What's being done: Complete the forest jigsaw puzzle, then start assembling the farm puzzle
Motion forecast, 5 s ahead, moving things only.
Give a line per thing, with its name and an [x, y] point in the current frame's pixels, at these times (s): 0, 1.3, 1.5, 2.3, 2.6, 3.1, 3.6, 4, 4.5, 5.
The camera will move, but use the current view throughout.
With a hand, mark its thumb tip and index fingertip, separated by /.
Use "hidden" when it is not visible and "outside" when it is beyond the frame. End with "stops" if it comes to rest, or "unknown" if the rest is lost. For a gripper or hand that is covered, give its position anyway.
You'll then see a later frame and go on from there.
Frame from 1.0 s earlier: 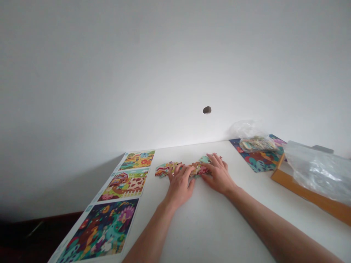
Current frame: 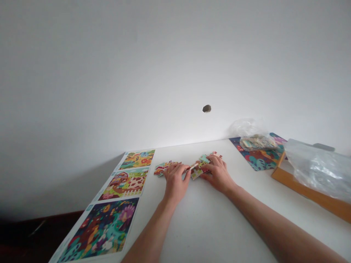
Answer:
brown and green fence corner puzzle piece: hidden [198, 166] [198, 166] [194, 167] [194, 167] [194, 170] [197, 170] [200, 170] [211, 195] [214, 206]
left hand: [188, 171]/[190, 169] [181, 169]/[186, 167] [180, 173]/[187, 168] [185, 173]/[185, 166] [185, 174]/[185, 165] [186, 175]/[187, 165] [188, 170]/[190, 169] [192, 172]/[194, 170] [202, 192]/[203, 193] [206, 210]/[203, 206]
right hand: [203, 175]/[201, 169] [213, 163]/[211, 161] [212, 163]/[211, 161] [201, 178]/[199, 172] [200, 177]/[196, 167] [198, 175]/[196, 175] [204, 170]/[201, 163] [206, 166]/[205, 166] [214, 160]/[216, 169] [212, 161]/[216, 171]

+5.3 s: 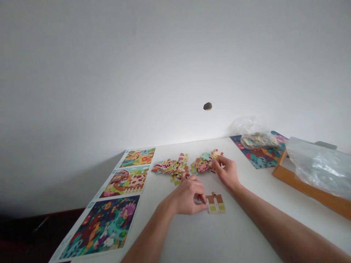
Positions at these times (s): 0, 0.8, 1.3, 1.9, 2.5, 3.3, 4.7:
brown and green fence edge puzzle piece: [177, 178] [177, 178] [183, 172] [190, 166] [195, 192] [192, 180] [197, 168]
left hand: [208, 209]/[204, 206] [207, 199]/[203, 199] [187, 172]/[187, 167] [187, 169]/[191, 167] [193, 171]/[195, 170] [197, 182]/[196, 181] [190, 171]/[195, 164]
right hand: [213, 159]/[217, 169] [214, 159]/[217, 168] [213, 159]/[217, 169] [210, 160]/[208, 163] [200, 172]/[201, 175] [202, 171]/[202, 174] [204, 168]/[203, 161]

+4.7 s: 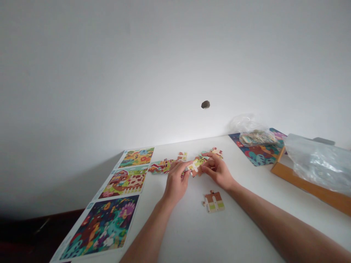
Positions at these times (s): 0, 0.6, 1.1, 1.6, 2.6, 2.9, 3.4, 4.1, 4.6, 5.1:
brown and green fence edge puzzle piece: [195, 167] [199, 176] [197, 174] [201, 193] [198, 211] [198, 210] stops
left hand: [189, 170]/[193, 163] [194, 174]/[196, 166] [193, 171]/[192, 167] [200, 187]/[196, 189] [201, 206]/[198, 199] [203, 204]/[200, 200] [204, 204]/[202, 199] [203, 202]/[201, 198] [204, 203]/[201, 199] [203, 203]/[199, 200]
right hand: [202, 167]/[202, 159] [202, 167]/[202, 157] [201, 168]/[199, 166] [201, 171]/[199, 171] [213, 189]/[221, 185] [212, 199]/[218, 192] [212, 199]/[217, 194] [213, 202]/[218, 198] [213, 202]/[218, 197] [210, 199]/[218, 196]

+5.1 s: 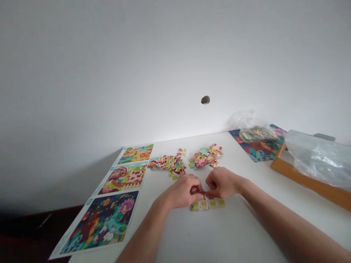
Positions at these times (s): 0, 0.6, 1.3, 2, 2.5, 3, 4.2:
left hand: [202, 198]/[199, 196] [202, 198]/[199, 197] [202, 198]/[199, 196] [205, 205]/[200, 196] [205, 204]/[200, 196] [204, 203]/[201, 196] [206, 210]/[202, 193]
right hand: [209, 194]/[217, 192] [208, 194]/[216, 192] [208, 195]/[215, 192] [207, 195]/[214, 192] [206, 195]/[215, 192] [208, 199]/[214, 193] [212, 218]/[211, 196]

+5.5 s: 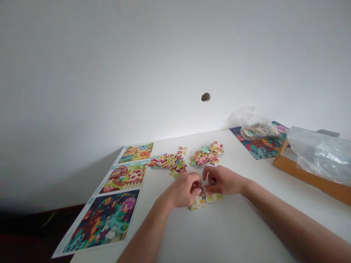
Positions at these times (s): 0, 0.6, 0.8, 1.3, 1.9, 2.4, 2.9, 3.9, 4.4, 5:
brown and green fence corner puzzle piece: [213, 196] [214, 197] [214, 198] [214, 200] [213, 200] [213, 199] [212, 192] [210, 174] [217, 163] [213, 188]
brown and green fence edge puzzle piece: [198, 202] [199, 201] [198, 201] [198, 201] [197, 201] [197, 198] [196, 192] [194, 175] [187, 166] [191, 169]
left hand: [199, 191]/[198, 191] [199, 190]/[199, 190] [200, 190]/[199, 191] [199, 190]/[199, 191] [198, 191]/[198, 191] [199, 197]/[192, 197] [200, 194]/[195, 194] [201, 176]/[196, 179] [192, 164]/[189, 167] [191, 162]/[192, 165]
right hand: [207, 196]/[205, 183] [206, 196]/[212, 190] [206, 196]/[212, 191] [206, 198]/[210, 194] [204, 197]/[208, 195] [205, 198]/[208, 195] [210, 196]/[215, 192] [203, 178]/[208, 177] [211, 163]/[215, 166] [212, 191]/[211, 183]

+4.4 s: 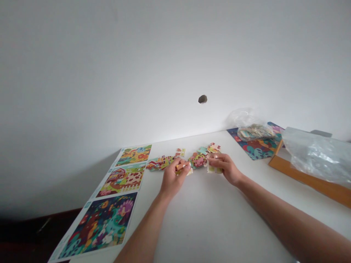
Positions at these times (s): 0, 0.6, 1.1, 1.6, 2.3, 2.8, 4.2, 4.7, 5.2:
brown and green fence corner puzzle piece: [214, 164] [210, 189] [211, 192] stops
brown and green fence edge puzzle piece: [185, 168] [188, 170] [186, 166] [184, 183] [182, 196] stops
brown, white and green puzzle piece: [180, 153] [180, 153] [180, 153] [180, 153] [180, 153] [180, 153] [192, 164] [198, 196] [196, 179]
left hand: [190, 166]/[187, 168] [188, 164]/[190, 167] [187, 166]/[187, 157] [188, 175]/[188, 180] [177, 165]/[177, 172] [178, 163]/[175, 157] [190, 168]/[192, 165] [196, 188]/[200, 184] [193, 175]/[191, 176]
right hand: [209, 165]/[212, 167] [210, 193]/[208, 184] [208, 168]/[212, 170] [218, 153]/[220, 156] [213, 156]/[211, 151] [207, 160]/[202, 152] [199, 168]/[204, 173] [213, 191]/[214, 185] [208, 185]/[209, 183]

